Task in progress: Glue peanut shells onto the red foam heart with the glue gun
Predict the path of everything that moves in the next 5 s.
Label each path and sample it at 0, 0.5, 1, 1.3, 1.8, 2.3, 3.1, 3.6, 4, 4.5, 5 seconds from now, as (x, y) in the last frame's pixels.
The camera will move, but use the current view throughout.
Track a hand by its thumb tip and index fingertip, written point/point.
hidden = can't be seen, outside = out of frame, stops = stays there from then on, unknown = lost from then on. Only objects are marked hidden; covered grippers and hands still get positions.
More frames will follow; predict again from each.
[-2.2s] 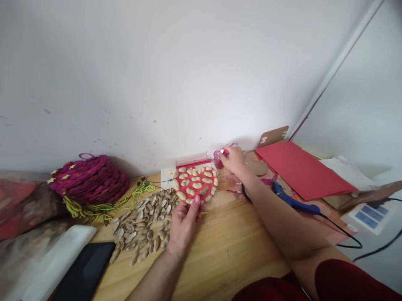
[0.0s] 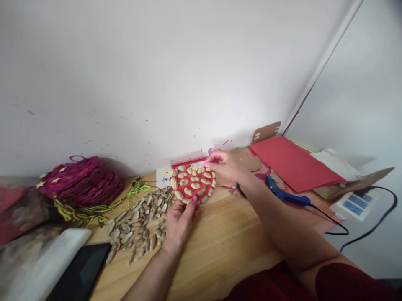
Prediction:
red foam heart with peanut shells: (193, 183) (185, 180) (175, 178) (167, 180) (175, 172) (182, 177) (171, 172) (184, 177) (181, 176) (191, 180) (190, 179)
left hand: (197, 197)/(195, 205) (191, 193)/(190, 200) (183, 189)/(184, 195) (176, 187)/(179, 194) (173, 186)/(175, 180) (175, 189)/(177, 182) (179, 186)/(184, 193) (190, 191)/(196, 200) (188, 190)/(192, 198) (201, 199)/(200, 208) (196, 196)/(199, 205)
right hand: (206, 164)/(207, 165) (230, 138)/(231, 146) (277, 131)/(274, 145) (317, 123)/(304, 143) (218, 186)/(215, 179) (193, 186)/(194, 200) (208, 170)/(208, 167) (202, 168)/(205, 171) (216, 153)/(216, 152) (193, 182)/(194, 183) (208, 172)/(212, 176)

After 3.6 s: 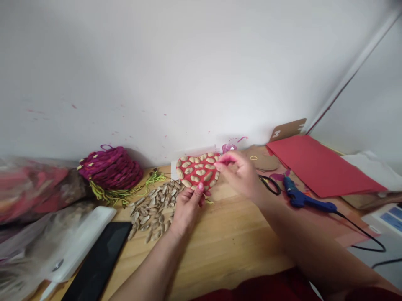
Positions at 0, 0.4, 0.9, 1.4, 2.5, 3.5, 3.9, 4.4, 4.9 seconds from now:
red foam heart with peanut shells: (199, 170) (196, 169) (206, 174) (204, 173) (204, 173) (195, 170) stops
left hand: (204, 184)/(209, 194) (202, 183)/(205, 191) (215, 193)/(213, 201) (210, 189)/(211, 198) (212, 190)/(210, 192) (204, 183)/(204, 187) (203, 183)/(204, 187) (201, 183)/(201, 190) (204, 184)/(203, 191)
right hand: (217, 163)/(220, 165) (232, 148)/(233, 147) (207, 175)/(208, 176) (224, 166)/(227, 171) (215, 171)/(216, 152) (255, 137)/(256, 145) (238, 147)/(238, 149) (229, 148)/(230, 146) (228, 146)/(229, 146)

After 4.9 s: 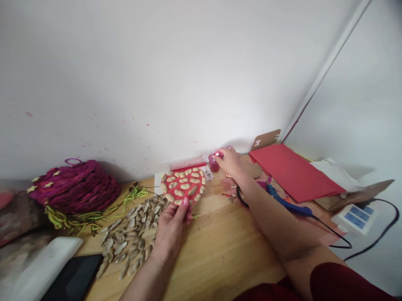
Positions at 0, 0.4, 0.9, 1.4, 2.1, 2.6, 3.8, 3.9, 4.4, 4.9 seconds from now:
pink and white paintbrush: (216, 156) (216, 158) (221, 155) (221, 166) (224, 169) (219, 173) (216, 177) (216, 177) (215, 178) (214, 181)
right hand: (213, 156)/(215, 156) (213, 157)/(215, 158) (221, 152)/(221, 154) (226, 164)/(222, 164) (226, 167)/(222, 168) (222, 171)/(218, 173) (218, 177)/(215, 179) (218, 176)/(215, 178) (218, 178)/(214, 180) (215, 181)/(214, 184)

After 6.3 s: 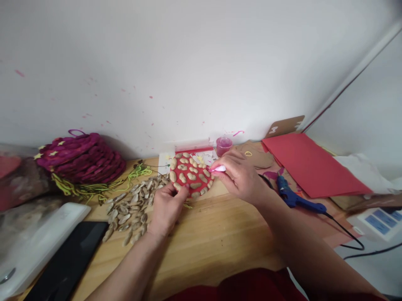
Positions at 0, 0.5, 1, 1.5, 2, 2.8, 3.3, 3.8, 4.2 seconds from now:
red foam heart with peanut shells: (191, 174) (190, 174) (189, 172) (189, 173) (190, 174) (195, 177) (196, 178) (198, 181) (199, 184)
pink and white paintbrush: (217, 169) (218, 170) (221, 166) (225, 163) (227, 161) (240, 154) (241, 154) (243, 155) (243, 158)
left hand: (190, 186)/(186, 194) (189, 186)/(186, 192) (187, 183)/(184, 190) (187, 181)/(182, 190) (187, 182)/(178, 193) (188, 185)/(177, 194) (187, 186)/(175, 195) unknown
right hand: (215, 172)/(213, 172) (215, 172)/(213, 175) (223, 167)/(218, 169) (226, 164)/(222, 165) (229, 160)/(225, 162) (248, 146)/(243, 149) (251, 145)/(245, 148) (252, 145)/(246, 149) (252, 145)/(248, 153)

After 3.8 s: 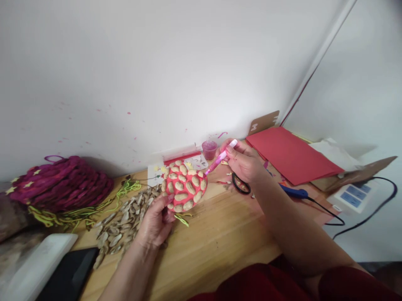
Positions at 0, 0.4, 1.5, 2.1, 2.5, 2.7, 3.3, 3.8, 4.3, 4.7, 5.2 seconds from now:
red foam heart with peanut shells: (185, 188) (187, 190) (184, 183) (181, 179) (180, 180) (178, 185) (174, 183) stops
pink and white paintbrush: (221, 157) (221, 160) (221, 155) (211, 159) (209, 161) (206, 164) (208, 162) (210, 162) stops
right hand: (227, 147)/(224, 150) (226, 147)/(226, 154) (225, 145)/(224, 150) (212, 159)/(210, 158) (210, 162)/(208, 161) (208, 166)/(205, 165) (210, 164)/(207, 163) (210, 165)/(207, 163) (211, 164)/(207, 161) (213, 165)/(208, 163) (214, 162)/(211, 160)

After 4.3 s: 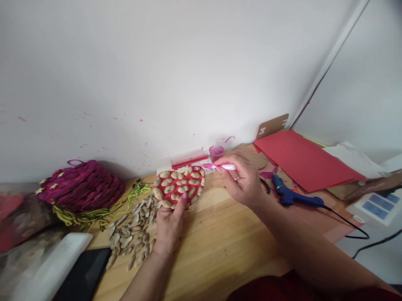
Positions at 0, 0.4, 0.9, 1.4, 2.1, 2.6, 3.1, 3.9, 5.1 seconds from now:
pink and white paintbrush: (219, 166) (219, 167) (221, 167) (223, 165) (221, 167) (219, 167) (220, 166) (217, 173) (219, 147)
left hand: (187, 193)/(187, 190) (187, 194)/(188, 191) (188, 194)/(189, 193) (188, 194)/(190, 195) (187, 194)/(187, 200) (184, 194)/(181, 208) (187, 196)/(186, 207) (185, 193)/(186, 192) (185, 191)/(185, 195)
right hand: (219, 169)/(215, 167) (221, 171)/(217, 168) (223, 167)/(219, 166) (225, 165)/(221, 164) (223, 166)/(220, 166) (221, 163)/(220, 164) (221, 162)/(221, 165) (216, 170)/(216, 173) (216, 146)/(219, 142)

